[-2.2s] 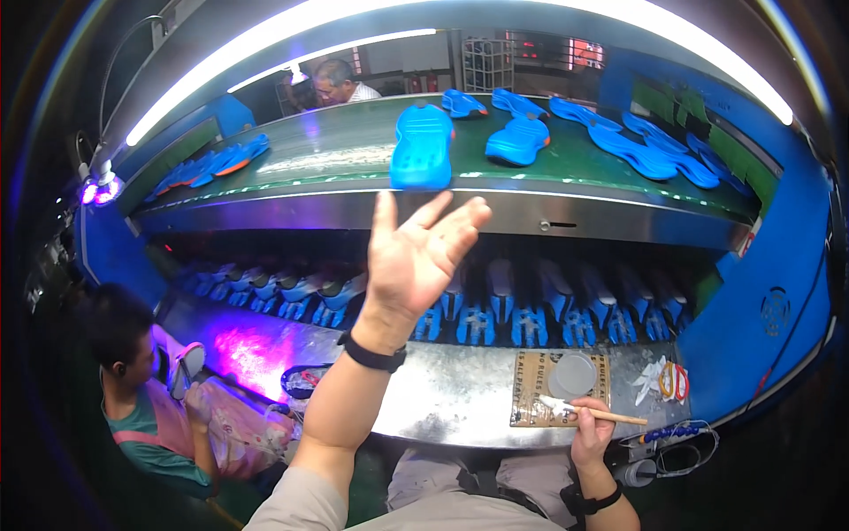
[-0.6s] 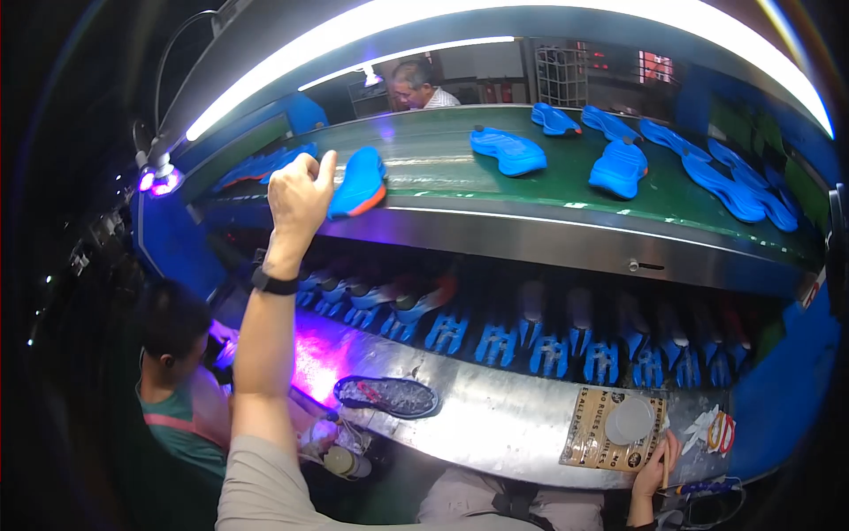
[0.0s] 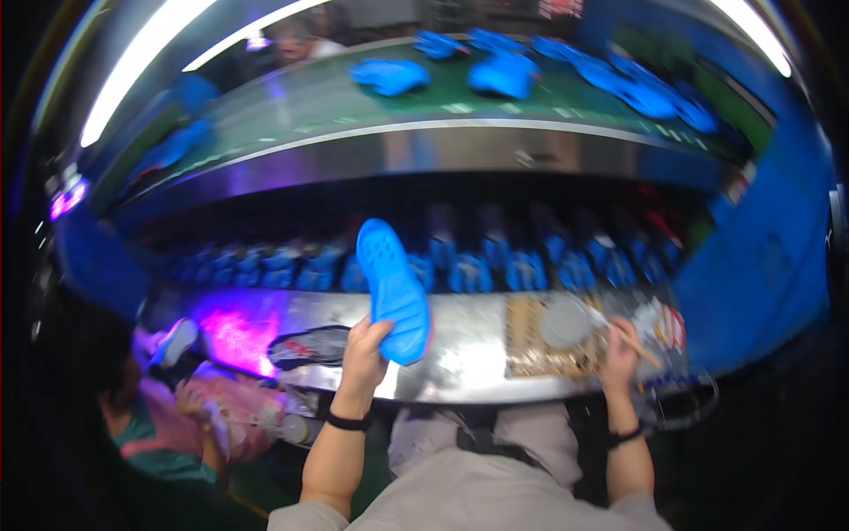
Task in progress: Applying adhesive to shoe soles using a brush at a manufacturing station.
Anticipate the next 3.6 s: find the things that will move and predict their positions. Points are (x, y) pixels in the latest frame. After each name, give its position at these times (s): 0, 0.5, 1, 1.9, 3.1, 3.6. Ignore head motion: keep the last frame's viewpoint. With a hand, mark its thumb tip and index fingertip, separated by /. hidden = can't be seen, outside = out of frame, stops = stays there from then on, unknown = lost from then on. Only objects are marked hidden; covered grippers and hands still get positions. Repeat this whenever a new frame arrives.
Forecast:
wooden-handled glue brush: (626, 339) (607, 313) (557, 357) (542, 377) (566, 381) (580, 385)
blue shoe sole with orange trim: (394, 292) (439, 339) (459, 348) (451, 343) (446, 338) (371, 29)
left hand: (385, 319)/(396, 307) (416, 371)/(437, 346) (453, 402)/(453, 350) (446, 405)/(447, 346) (435, 388)/(449, 346) (349, 91)/(406, 91)
right hand: (611, 331)/(611, 323) (585, 317)/(586, 317) (534, 356)/(531, 346) (513, 381)/(510, 375) (537, 383)/(532, 378) (563, 383)/(556, 378)

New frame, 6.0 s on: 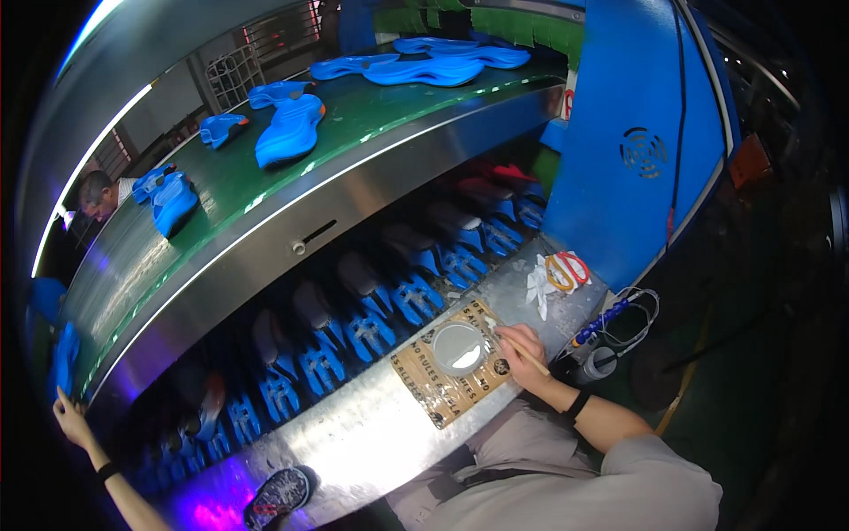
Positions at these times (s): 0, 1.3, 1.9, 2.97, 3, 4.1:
wooden-handled glue brush: (519, 348) (485, 369) (465, 419) (479, 438) (479, 439) (516, 311)
blue shoe sole with black toe tip: hidden (401, 476) (403, 477) (383, 475) (382, 475) (122, 260)
right hand: (504, 343)/(500, 330) (462, 384)/(455, 376) (442, 439)/(436, 435) (453, 466)/(450, 465) (454, 467)/(450, 466) (509, 310)/(504, 298)

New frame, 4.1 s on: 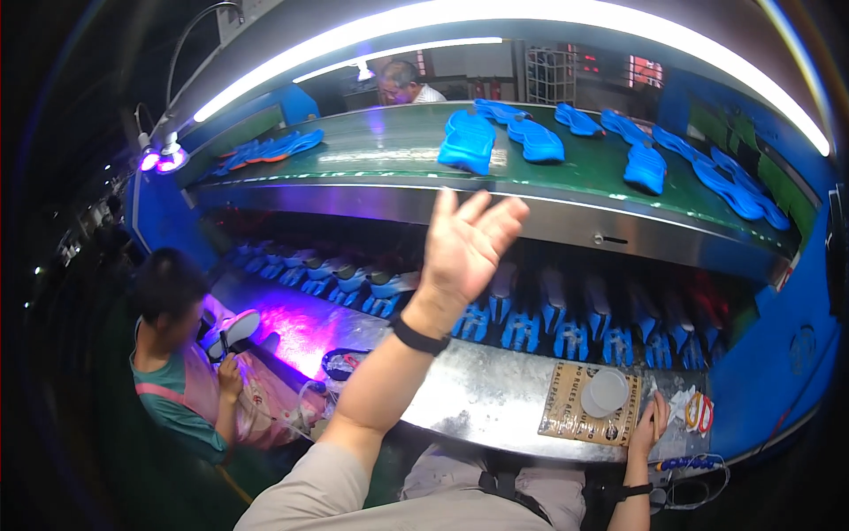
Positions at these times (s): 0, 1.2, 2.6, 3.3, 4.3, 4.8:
wooden-handled glue brush: (655, 409) (624, 402) (603, 399) stops
left hand: (446, 195)/(495, 195) (483, 495)/(478, 491) (489, 481)/(484, 479) (491, 479)/(482, 475) (501, 471)/(491, 465) (497, 477)/(493, 471)
right hand: (653, 405)/(657, 395) (626, 397)/(628, 378) (492, 476)/(493, 475) (485, 483)/(484, 487) (496, 463)/(493, 463) (493, 462)/(491, 470)

